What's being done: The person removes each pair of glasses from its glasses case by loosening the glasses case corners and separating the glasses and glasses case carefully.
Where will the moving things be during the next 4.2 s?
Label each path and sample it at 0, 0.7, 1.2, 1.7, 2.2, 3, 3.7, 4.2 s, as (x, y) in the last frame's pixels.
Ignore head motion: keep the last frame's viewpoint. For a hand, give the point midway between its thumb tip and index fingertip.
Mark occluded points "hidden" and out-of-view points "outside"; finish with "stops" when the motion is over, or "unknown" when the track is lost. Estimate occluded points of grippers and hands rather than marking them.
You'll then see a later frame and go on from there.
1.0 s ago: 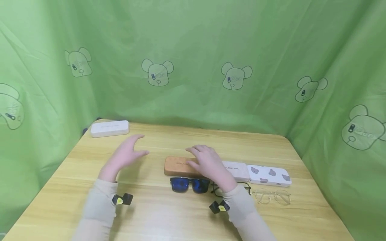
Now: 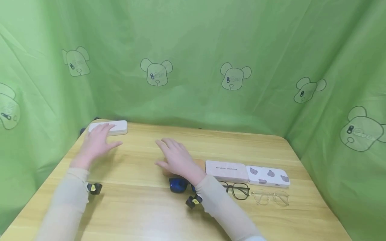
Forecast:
left hand: (129, 133) (120, 129) (118, 128) (118, 128) (117, 128) (114, 131) stops
right hand: (166, 151) (152, 136) (147, 132) (146, 135) (143, 135) (141, 137) (136, 138) (135, 133)

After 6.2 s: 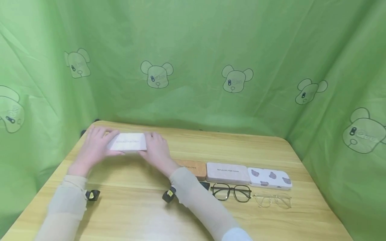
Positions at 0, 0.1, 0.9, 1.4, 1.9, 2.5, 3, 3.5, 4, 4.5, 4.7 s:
white glasses case: (127, 142) (129, 143) (136, 156) (140, 161) (141, 163) stops
left hand: (132, 142) (133, 143) (140, 155) (144, 159) (146, 161) (147, 163) (147, 164) (148, 163) (144, 158) (138, 160) (139, 161)
right hand: (152, 143) (154, 144) (158, 156) (161, 161) (163, 163) (164, 166) (164, 166) (164, 166) (163, 165) (158, 163) (157, 164)

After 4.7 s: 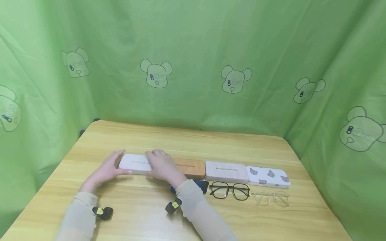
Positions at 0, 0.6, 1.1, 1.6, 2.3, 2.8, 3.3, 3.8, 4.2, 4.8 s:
right hand: (156, 162) (155, 164) (155, 164) (155, 164) (157, 160) (157, 157) (157, 156) (157, 155) (157, 154) (159, 151)

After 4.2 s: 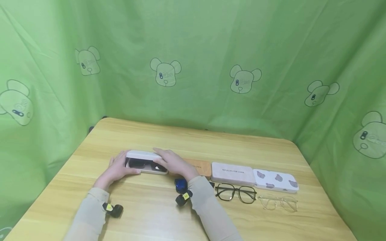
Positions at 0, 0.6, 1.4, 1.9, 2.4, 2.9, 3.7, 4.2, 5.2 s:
right hand: (164, 153) (166, 150) (168, 146) (167, 143) (165, 144) (157, 152) (157, 159) stops

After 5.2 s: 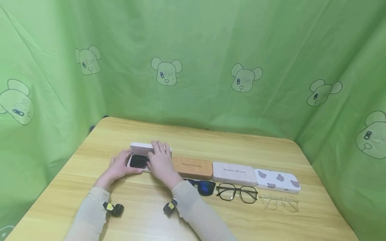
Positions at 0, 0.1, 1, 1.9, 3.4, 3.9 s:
black sunglasses: (145, 162) (145, 162) (145, 162) (147, 159) (150, 167) (149, 173)
right hand: (159, 159) (159, 160) (160, 159) (160, 159) (165, 166) (164, 171)

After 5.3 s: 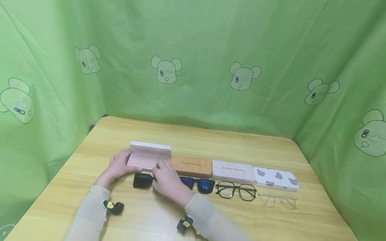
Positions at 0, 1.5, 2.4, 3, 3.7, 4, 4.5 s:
right hand: (166, 179) (165, 177) (169, 164) (169, 148) (166, 138) stops

